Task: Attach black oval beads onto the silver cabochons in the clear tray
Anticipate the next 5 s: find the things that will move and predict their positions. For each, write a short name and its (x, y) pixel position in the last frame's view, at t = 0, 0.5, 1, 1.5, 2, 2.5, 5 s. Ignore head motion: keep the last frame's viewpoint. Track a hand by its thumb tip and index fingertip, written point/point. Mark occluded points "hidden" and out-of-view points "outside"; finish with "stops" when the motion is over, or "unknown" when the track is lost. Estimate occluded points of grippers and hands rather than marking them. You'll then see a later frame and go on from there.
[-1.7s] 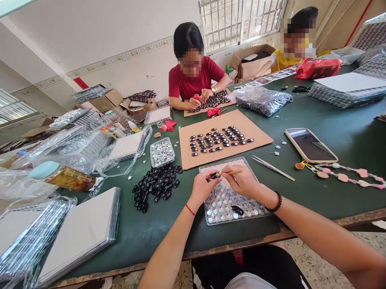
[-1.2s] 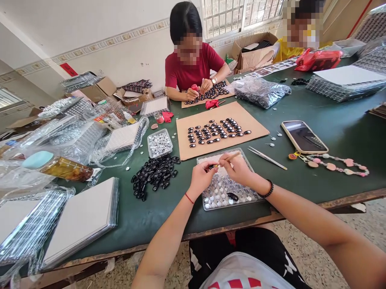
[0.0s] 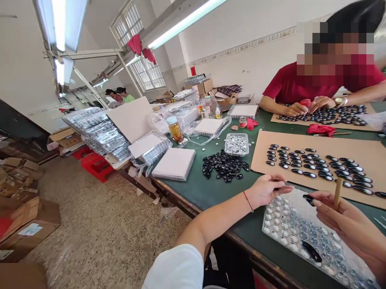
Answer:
wooden picker stick: (338, 195) (374, 186) (334, 132) (296, 136) (303, 130) (292, 136) hidden
black oval bead: (309, 199) (335, 189) (315, 140) (297, 143) hidden hidden (299, 140)
left hand: (287, 185)/(286, 181) (290, 178)/(286, 184) (297, 187)/(294, 191) (295, 184)/(293, 187) (297, 183)/(295, 187) (296, 186)/(295, 189) (294, 179)/(292, 179)
right hand: (315, 200)/(310, 199) (341, 190)/(335, 190) (313, 141)/(317, 142) (301, 141)/(298, 142) (309, 137)/(305, 139) (295, 143)/(297, 142) unknown

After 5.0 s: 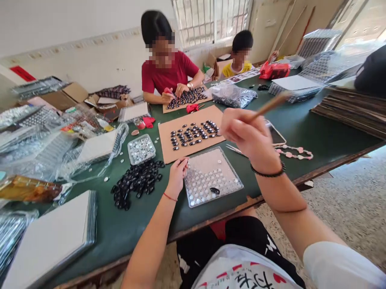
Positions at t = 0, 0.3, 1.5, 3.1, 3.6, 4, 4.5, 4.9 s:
wooden picker stick: (263, 110) (205, 152) (198, 162) (210, 141) (209, 149) (203, 160) (206, 160) (206, 160)
black oval bead: hidden hidden (183, 168) (139, 145) (183, 168) (191, 168) stops
left hand: (188, 161)/(189, 160) (185, 160)/(186, 160) (190, 164)/(190, 166) (152, 142)/(149, 142) (193, 166)/(191, 166) (199, 169)/(196, 164) stops
right hand: (235, 127)/(221, 141) (199, 155)/(201, 161) (194, 164)/(193, 165) (209, 135)/(207, 140) (207, 144)/(204, 153) (199, 160)/(200, 166) stops

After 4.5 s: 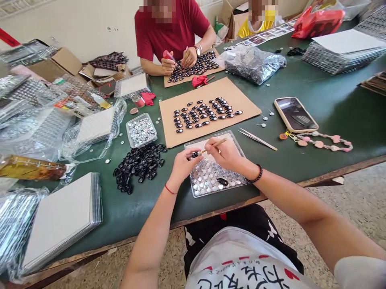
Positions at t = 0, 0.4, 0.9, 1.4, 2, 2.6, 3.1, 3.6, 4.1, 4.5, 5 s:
wooden picker stick: (213, 146) (214, 146) (212, 150) (214, 139) (207, 138) (203, 91) (199, 93) (200, 148) (211, 146) (209, 151) (209, 148)
black oval bead: (195, 154) (196, 154) (195, 155) (198, 157) (197, 153) (203, 100) (198, 102) stops
left hand: (203, 156)/(201, 150) (203, 157)/(202, 150) (202, 155)/(203, 151) (205, 157)/(206, 153) (205, 157)/(203, 145) (183, 156)/(178, 148) (178, 148)/(179, 145) (175, 145)/(175, 143) (197, 151)/(199, 152) (197, 152)/(200, 152) (193, 151)/(194, 156)
right hand: (207, 145)/(207, 151) (207, 147)/(207, 152) (204, 151)/(205, 155) (207, 136)/(211, 147) (203, 153)/(200, 146) (206, 98)/(204, 98) (198, 99)/(201, 101) (195, 152)/(200, 155) (207, 147)/(206, 148) (205, 155)/(202, 155) (204, 150)/(204, 152)

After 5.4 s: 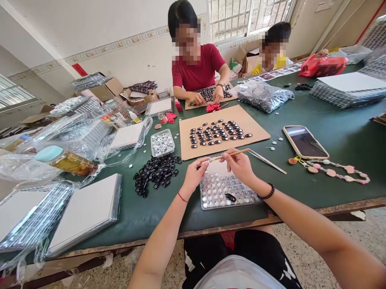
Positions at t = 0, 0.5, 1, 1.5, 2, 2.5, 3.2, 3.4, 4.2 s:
wooden picker stick: (231, 154) (238, 149) (235, 153) (229, 164) (224, 168) (231, 152) (221, 157) (224, 154) (224, 155)
black oval bead: (200, 166) (201, 165) (203, 165) (210, 168) (209, 167) (209, 167) (210, 173) (216, 164) (215, 165)
left hand: (208, 163)/(209, 160) (182, 151)/(187, 149) (211, 167)/(209, 164) (216, 172)/(215, 166) (216, 170)/(215, 165) (215, 168)/(215, 164) (216, 172)/(218, 169) (214, 171)/(215, 169) (178, 156)/(177, 158)
right hand: (225, 155)/(223, 159) (234, 148)/(231, 152) (230, 152)/(227, 156) (222, 165)/(220, 168) (219, 170)/(217, 171) (227, 149)/(229, 161) (215, 167)/(213, 167) (218, 164)/(216, 164) (217, 163)/(215, 163)

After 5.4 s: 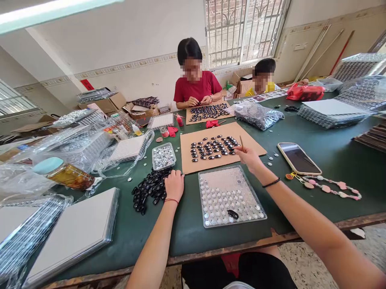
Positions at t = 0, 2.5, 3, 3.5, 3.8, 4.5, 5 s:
wooden picker stick: (242, 144) hidden hidden (241, 152) (225, 173) (233, 173) (237, 170)
black oval bead: hidden (160, 182) (167, 179) (189, 184) (190, 182) (204, 186) (179, 169)
left hand: (183, 174)/(180, 175) (157, 173)/(162, 174) (167, 172)/(167, 174) (190, 172)/(191, 175) (193, 174)/(194, 175) (215, 186)/(215, 181) (182, 163)/(187, 162)

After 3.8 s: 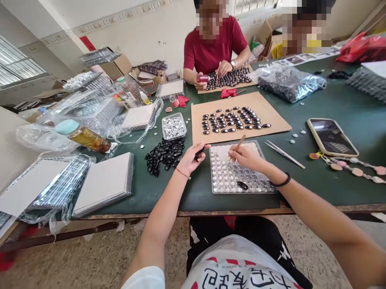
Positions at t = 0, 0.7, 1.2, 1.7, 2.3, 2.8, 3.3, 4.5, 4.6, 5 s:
wooden picker stick: (238, 147) (248, 148) (254, 144) (237, 159) (239, 155) (240, 155) (240, 155) (240, 145) (236, 141) (231, 144)
black oval bead: (199, 153) (213, 158) (189, 140) (213, 159) (209, 155) (218, 158) (215, 156) (223, 163) (221, 160) (218, 159)
left hand: (203, 145)/(203, 147) (225, 159)/(225, 155) (191, 133)/(197, 133) (223, 156)/(226, 154) (218, 153)/(217, 158) (225, 164)/(222, 157) (221, 160)/(222, 158) (232, 165)/(231, 162) (230, 163)/(229, 159) (227, 160)/(228, 156)
right hand: (228, 152)/(231, 160) (234, 150)/(232, 154) (241, 145)/(238, 149) (229, 159)/(226, 159) (232, 155)/(229, 155) (232, 158)/(228, 159) (232, 158)/(229, 159) (234, 146)/(237, 156) (232, 149)/(235, 156) (227, 158)/(225, 155)

